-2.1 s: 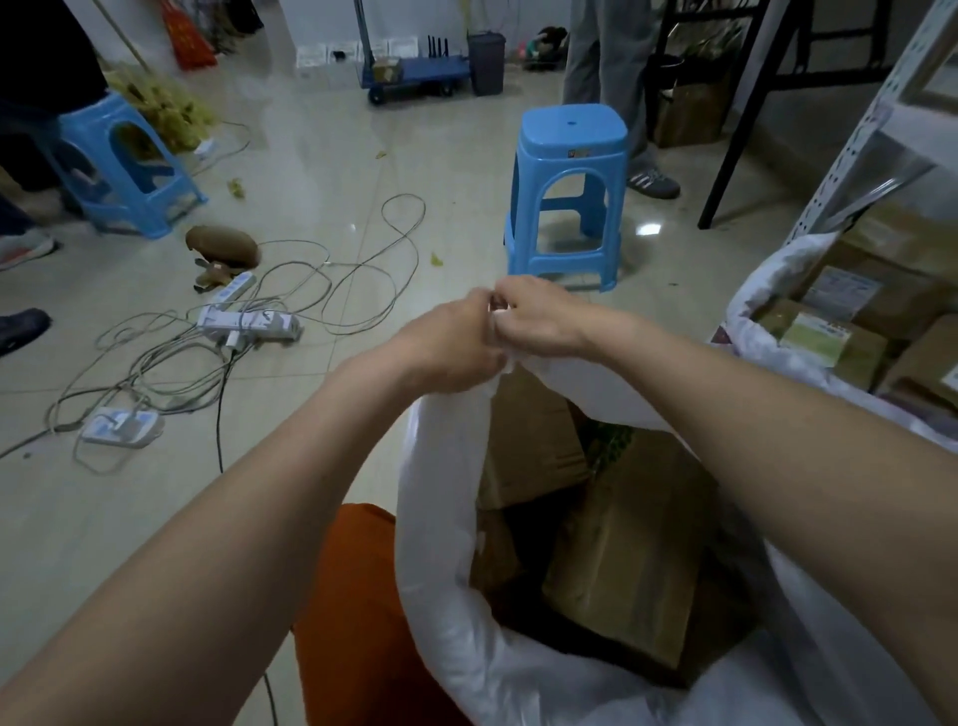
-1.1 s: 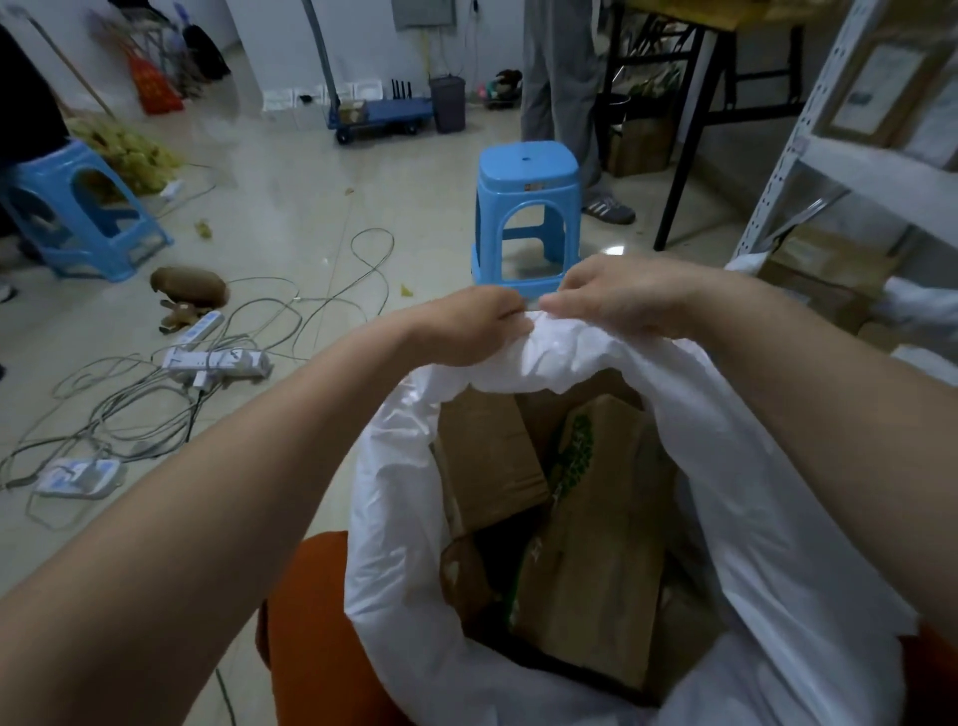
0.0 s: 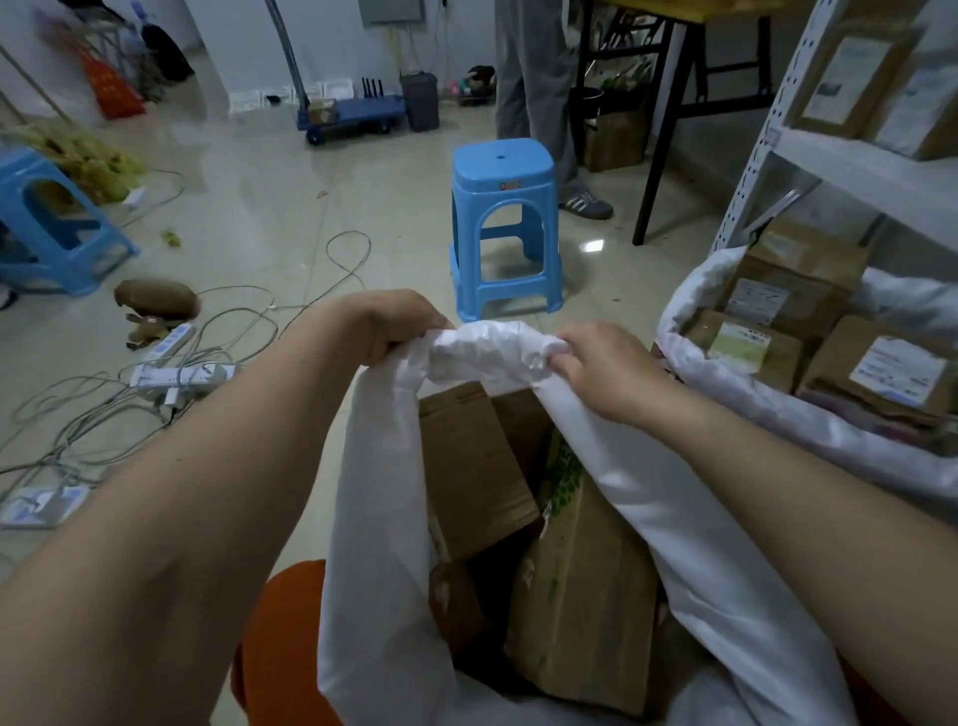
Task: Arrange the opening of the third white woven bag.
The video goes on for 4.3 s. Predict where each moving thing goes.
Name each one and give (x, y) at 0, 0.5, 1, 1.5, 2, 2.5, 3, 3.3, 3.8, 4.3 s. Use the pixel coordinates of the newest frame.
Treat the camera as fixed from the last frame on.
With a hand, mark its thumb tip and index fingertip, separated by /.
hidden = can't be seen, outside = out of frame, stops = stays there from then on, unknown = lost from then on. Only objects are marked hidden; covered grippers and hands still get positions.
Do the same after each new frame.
white woven bag with cardboard boxes: (554, 546) (573, 541) (562, 534) (575, 544) (563, 536) (549, 534) (530, 522) (522, 512) (487, 420) (456, 402)
left hand: (449, 344)/(447, 357) (550, 313)/(534, 339) (635, 307)/(624, 312) (633, 361)/(607, 370) (639, 352)/(629, 350) (593, 338)/(563, 339) (628, 340)/(596, 345) (590, 303)/(561, 308) (617, 412)/(569, 357) (624, 478)/(583, 389)
right hand: (544, 352)/(558, 367) (579, 339)/(579, 352) (614, 377)/(602, 374) (640, 357)/(646, 367) (642, 392)/(628, 402) (615, 395)/(641, 407) (627, 375)/(611, 381) (635, 419)/(675, 423) (612, 314)/(603, 302) (609, 334)/(588, 314)

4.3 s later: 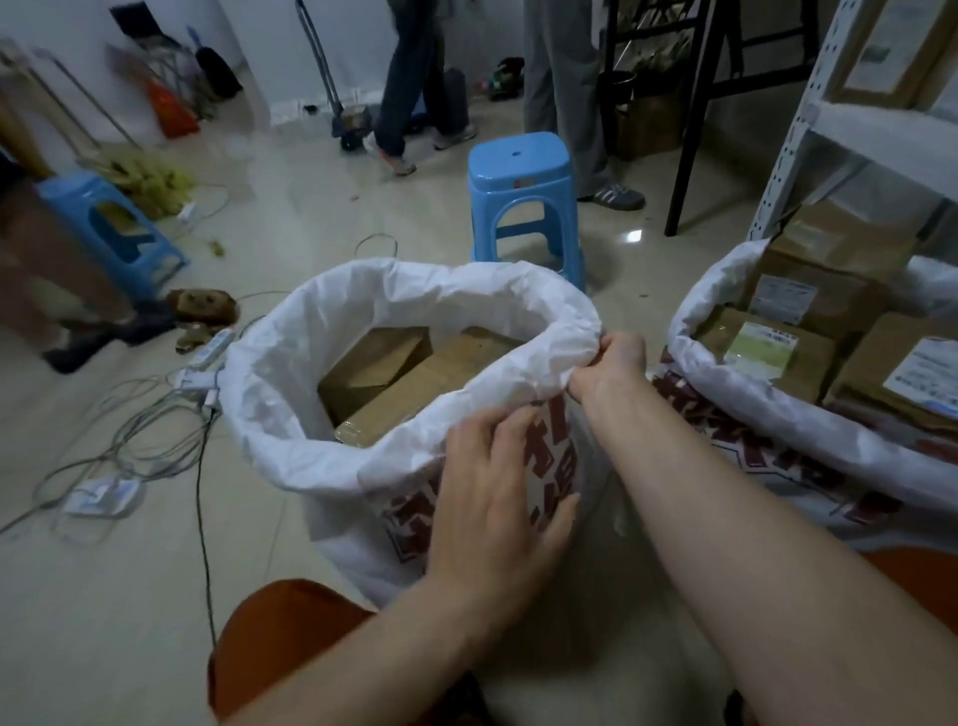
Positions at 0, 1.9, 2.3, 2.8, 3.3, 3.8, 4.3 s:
white woven bag with cardboard boxes: (419, 419) (436, 430) (472, 429) (485, 438) (499, 447) (493, 449) (500, 458)
right hand: (587, 345)/(570, 323) (544, 448)/(537, 422) (588, 340)/(593, 348) unknown

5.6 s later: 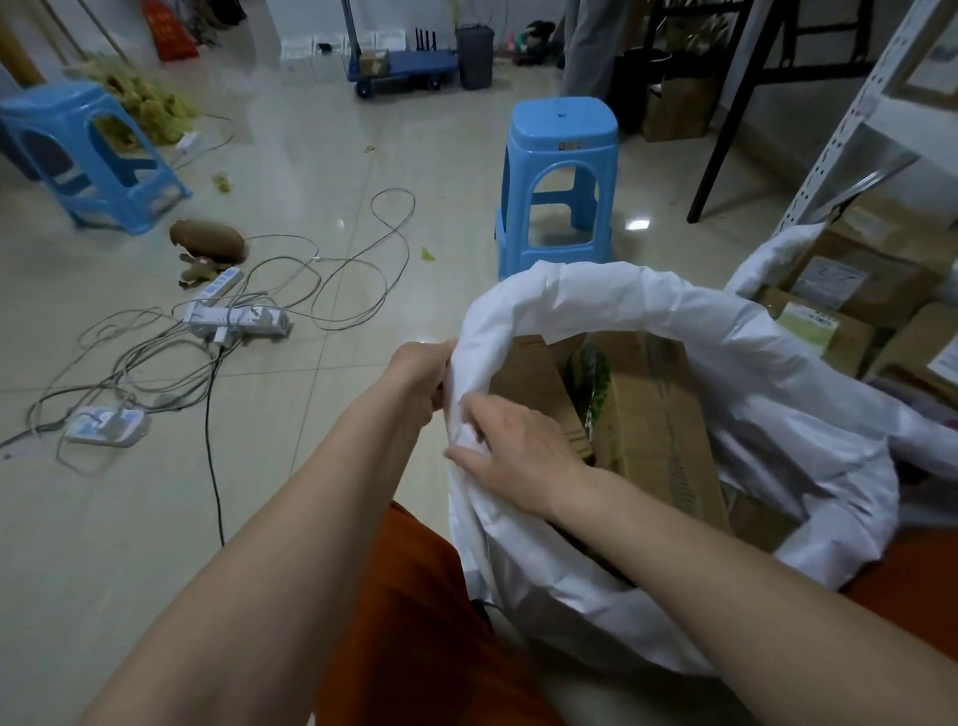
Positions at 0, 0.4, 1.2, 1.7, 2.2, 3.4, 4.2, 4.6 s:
white woven bag with cardboard boxes: (659, 464) (662, 500) (654, 506) (661, 517) (638, 507) (576, 494) (551, 502) (511, 483)
right hand: (449, 438)/(466, 430) (539, 354)/(512, 337) (544, 367)/(544, 344) (542, 345)/(550, 327) (574, 330)/(595, 347) (577, 323)/(590, 315) (579, 347)/(612, 318) (575, 332)/(581, 338)

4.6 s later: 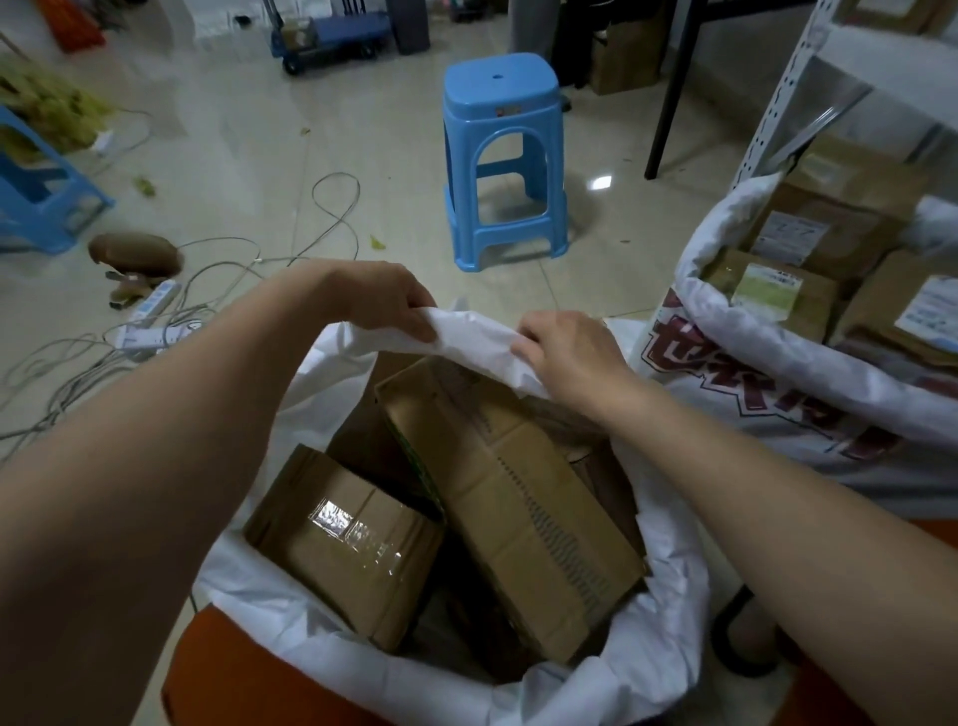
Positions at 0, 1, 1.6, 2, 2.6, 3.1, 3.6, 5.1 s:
white woven bag with cardboard boxes: (457, 516) (466, 500) (440, 467) (442, 441) (425, 414) (405, 438) (403, 427) (504, 427)
left hand: (437, 330)/(438, 324) (501, 322)/(496, 325) (545, 305)/(539, 310) (576, 312)/(559, 296) (510, 324)/(507, 277) (482, 385)/(467, 352) (421, 362)/(421, 336) (429, 395)/(420, 346)
right hand: (511, 338)/(521, 342) (567, 360)/(598, 371) (558, 331)/(594, 331) (568, 341)/(568, 345) (515, 280)/(524, 302) (495, 339)/(490, 335) (469, 370)/(452, 321) (570, 296)/(558, 313)

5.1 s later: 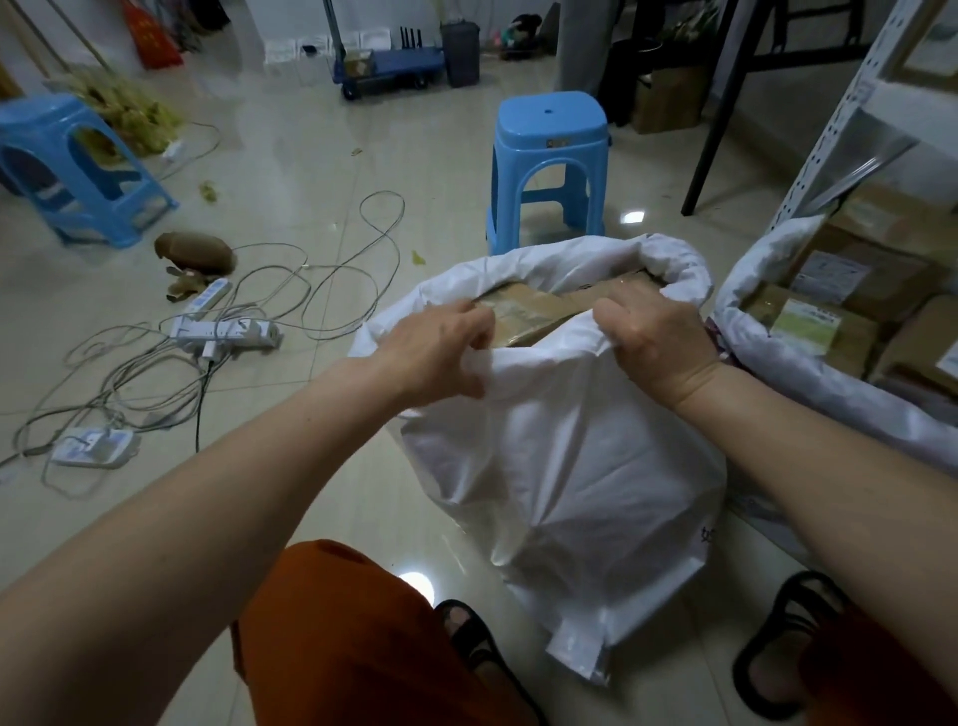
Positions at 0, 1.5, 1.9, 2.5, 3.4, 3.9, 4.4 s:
white woven bag with cardboard boxes: (554, 427) (595, 447) (604, 455) (617, 464) (599, 456) (593, 487) (602, 492)
left hand: (485, 391)/(481, 345) (467, 414)/(474, 406) unknown
right hand: (624, 310)/(612, 325) (578, 485)/(599, 477) (535, 453)/(528, 439) (463, 448)/(503, 415) (509, 361)/(479, 321) (464, 327)/(500, 331) (538, 338)/(547, 344)

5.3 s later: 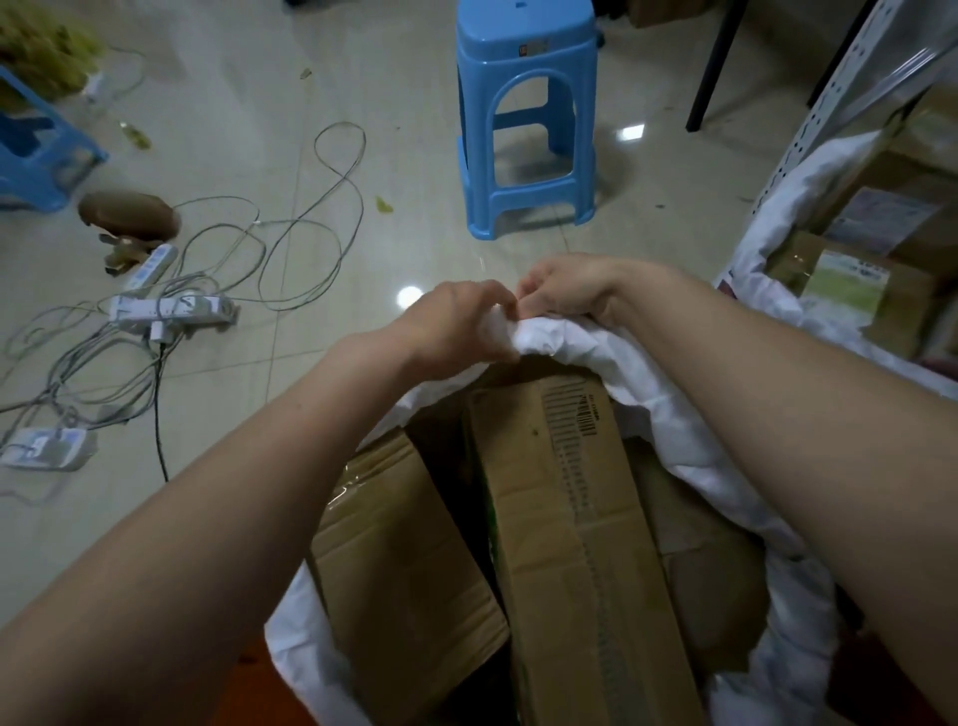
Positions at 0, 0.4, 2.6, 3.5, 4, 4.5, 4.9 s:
white woven bag with cardboard boxes: (554, 539) (528, 525) (462, 490) (433, 441) (431, 471) (451, 481) (477, 471)
left hand: (519, 350)/(519, 300) (471, 306)/(472, 311) (569, 341)/(564, 340) (546, 454)/(551, 427) (423, 485)/(436, 476) (475, 527)/(480, 514) (383, 484)/(387, 487)
right hand: (516, 323)/(516, 329) (554, 331)/(577, 342) (600, 405)/(640, 401) (551, 398)/(558, 405) (577, 451)/(570, 424) (525, 498)/(518, 483) (566, 478)/(552, 454)

